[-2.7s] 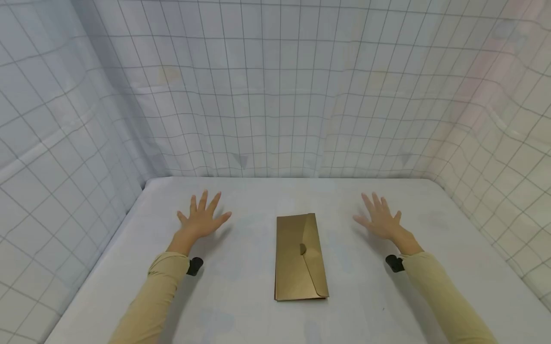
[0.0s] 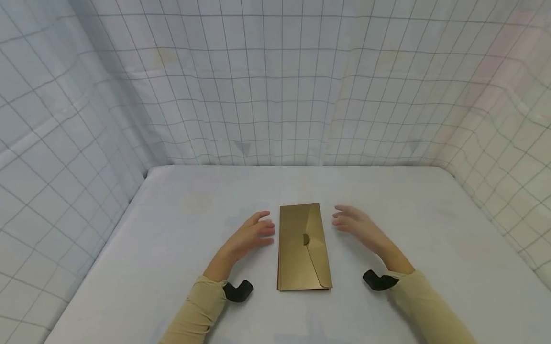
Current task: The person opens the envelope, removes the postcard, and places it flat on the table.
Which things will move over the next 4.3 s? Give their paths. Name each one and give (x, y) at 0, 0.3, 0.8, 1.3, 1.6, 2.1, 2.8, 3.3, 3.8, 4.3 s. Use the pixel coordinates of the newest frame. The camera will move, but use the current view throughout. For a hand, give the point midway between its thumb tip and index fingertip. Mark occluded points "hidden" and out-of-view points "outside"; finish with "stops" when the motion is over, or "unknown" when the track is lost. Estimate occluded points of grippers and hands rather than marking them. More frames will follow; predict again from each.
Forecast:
gold envelope: (302, 247) (302, 247) (302, 247) (301, 245) (300, 246) (301, 242) (299, 238) (297, 236) (297, 232) (297, 231)
left hand: (262, 218) (262, 219) (265, 219) (266, 219) (270, 219) (268, 217) (280, 219) stops
right hand: (328, 213) (321, 218) (318, 218) (310, 223) (307, 225) (306, 225) (305, 219) (300, 220) (296, 222) (299, 219)

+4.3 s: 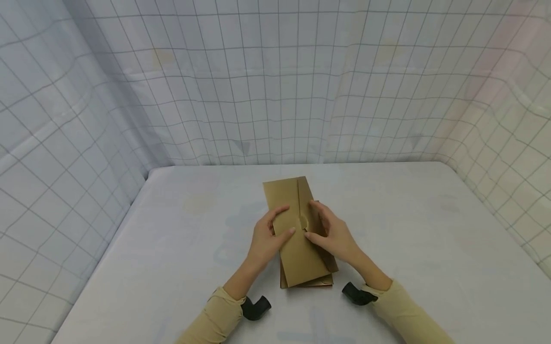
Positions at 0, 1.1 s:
right hand: (299, 217) (311, 205)

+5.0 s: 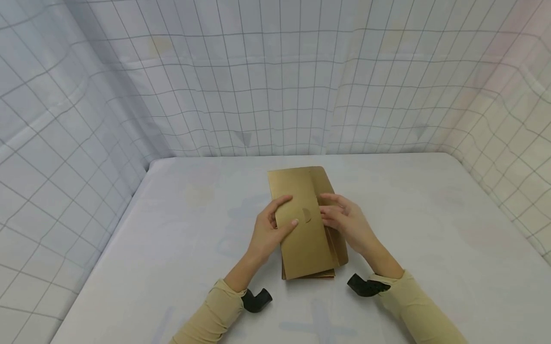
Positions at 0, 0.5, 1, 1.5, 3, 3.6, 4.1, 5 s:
gold envelope: (305, 222) (308, 224) (309, 224) (309, 225) (307, 224) (302, 222) (300, 222) (294, 219)
right hand: (313, 203) (310, 201) (308, 205) (308, 207) (309, 207) (315, 203) (317, 203) (324, 198)

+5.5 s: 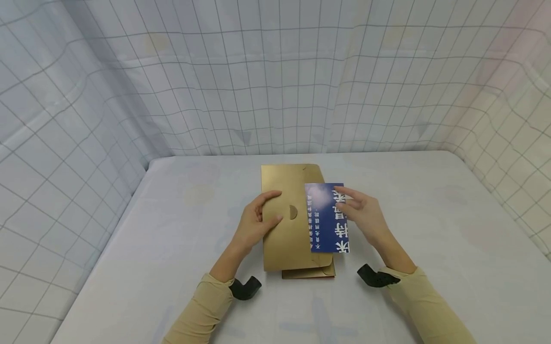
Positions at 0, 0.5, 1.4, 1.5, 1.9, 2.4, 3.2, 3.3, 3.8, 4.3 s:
gold envelope: (291, 217) (288, 215) (280, 212) (279, 212) (272, 208) (257, 203) (252, 201) (252, 202) (251, 203) (245, 205)
blue postcard with white characters: (327, 218) (327, 215) (333, 211) (333, 211) (339, 209) (344, 206) (352, 203) (352, 204) (358, 202) (363, 203)
left hand: (273, 204) (270, 202) (262, 199) (260, 198) (252, 195) (235, 193) (231, 196) (231, 196) (230, 197) (224, 199)
right hand: (328, 195) (331, 194) (337, 190) (338, 190) (343, 188) (349, 187) (357, 186) (358, 187) (363, 188) (368, 189)

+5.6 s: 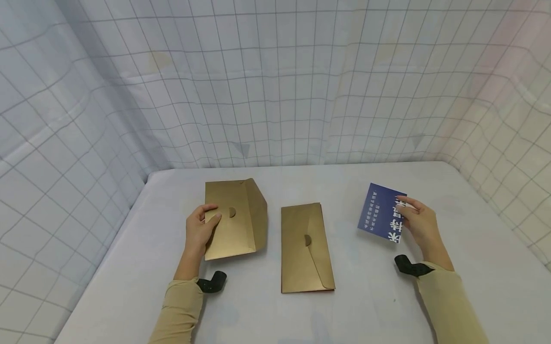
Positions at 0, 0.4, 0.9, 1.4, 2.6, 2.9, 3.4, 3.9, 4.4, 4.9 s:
gold envelope: (232, 218) (231, 220) (227, 222) (226, 224) stops
blue postcard with white characters: (382, 212) (387, 215) (386, 218) (387, 219) (388, 224) stops
left hand: (211, 210) (209, 213) (205, 214) (203, 216) (200, 221) (200, 221) (199, 221) (199, 220) (202, 215) (217, 212)
right hand: (387, 200) (390, 203) (391, 206) (392, 208) (394, 211) (396, 211) (399, 210) (405, 207) (404, 202) (399, 201)

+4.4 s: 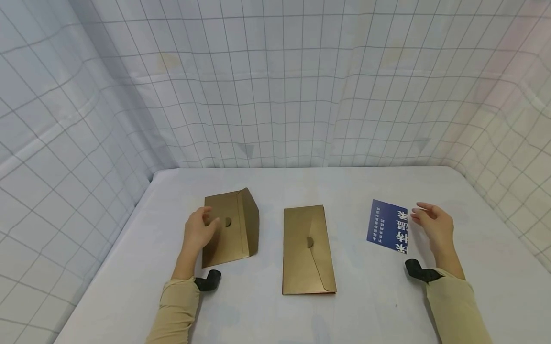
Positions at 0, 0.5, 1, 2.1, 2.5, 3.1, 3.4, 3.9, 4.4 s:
left hand: (205, 214) (220, 211) (238, 214) (249, 219) (252, 220) (259, 223) (264, 227) (269, 230) (273, 233)
right hand: (408, 206) (403, 205) (399, 202) (378, 202) (370, 203) (362, 206) (358, 207) (350, 210) (341, 214)

